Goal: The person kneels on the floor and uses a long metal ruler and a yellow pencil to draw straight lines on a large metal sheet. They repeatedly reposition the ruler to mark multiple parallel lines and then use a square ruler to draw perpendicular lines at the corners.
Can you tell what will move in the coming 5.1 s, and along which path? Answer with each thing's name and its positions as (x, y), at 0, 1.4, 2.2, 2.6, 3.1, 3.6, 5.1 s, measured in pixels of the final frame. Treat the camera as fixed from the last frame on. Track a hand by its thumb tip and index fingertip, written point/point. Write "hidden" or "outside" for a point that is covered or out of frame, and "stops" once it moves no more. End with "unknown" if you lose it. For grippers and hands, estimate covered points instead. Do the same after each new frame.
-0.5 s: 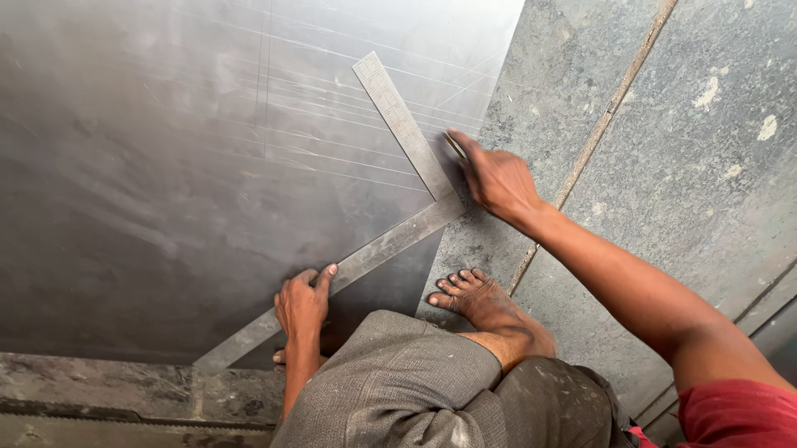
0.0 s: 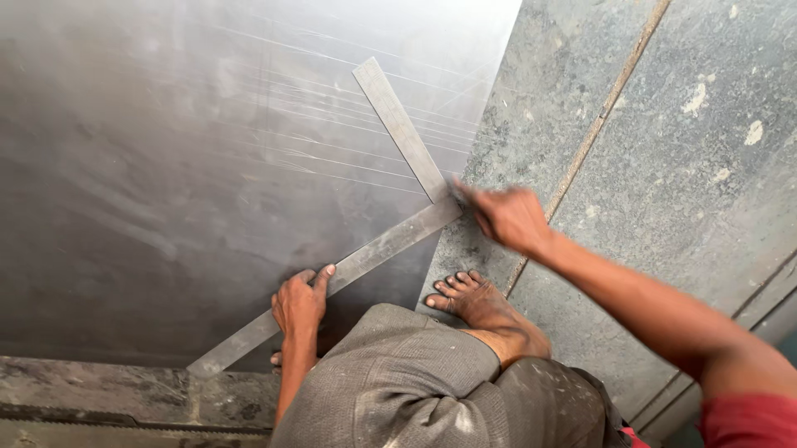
L-shaped metal square ruler: (369, 258) (363, 266) (367, 262) (286, 239) (269, 238) (245, 203) (304, 334)
yellow marking pencil: (457, 189) (464, 188) (431, 134) (412, 103) hidden hidden (390, 365)
left hand: (333, 267)/(310, 275) (330, 275)/(312, 287) (331, 273)/(310, 280) (242, 257)/(224, 265) (210, 255)/(204, 264) (220, 228)/(189, 227) (289, 351)/(269, 324)
right hand: (468, 200)/(450, 173) (472, 201)/(466, 181) (480, 233)/(459, 204) (421, 110)/(421, 102) (447, 119)/(460, 115) unknown

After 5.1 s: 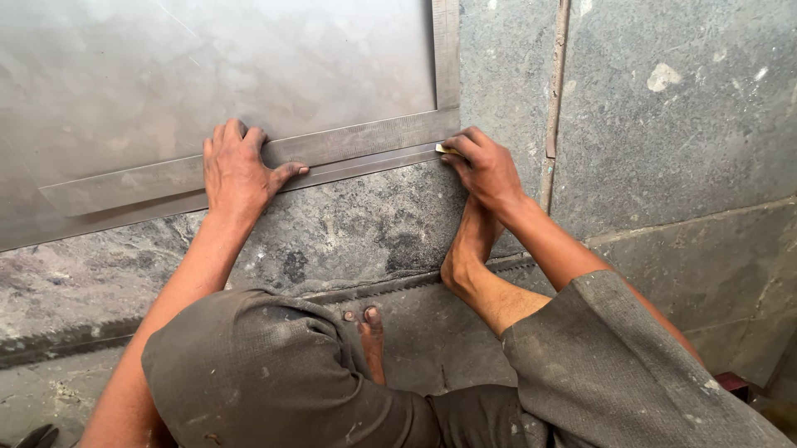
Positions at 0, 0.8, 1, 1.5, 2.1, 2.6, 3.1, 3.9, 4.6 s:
L-shaped metal square ruler: (318, 147) (323, 146) (320, 150) (309, 175) (310, 175) (311, 173) (314, 168) (236, 168) outside
yellow marking pencil: (446, 149) (440, 145) (457, 144) (502, 142) hidden hidden hidden hidden outside
left hand: (306, 174)/(265, 144) (307, 174)/(266, 148) (302, 171)/(270, 152) (280, 175)/(243, 174) (281, 174)/(244, 172) (283, 169)/(249, 169) (290, 165)/(255, 165) (94, 278)/(30, 269) (41, 5)/outside
right hand: (444, 159)/(446, 147) (448, 155)/(449, 152) (447, 201)/(442, 196) (516, 148)/(521, 139) (446, 166)/(440, 138) (453, 172)/(439, 140) (462, 182)/(452, 154) (495, 60)/(499, 50) outside

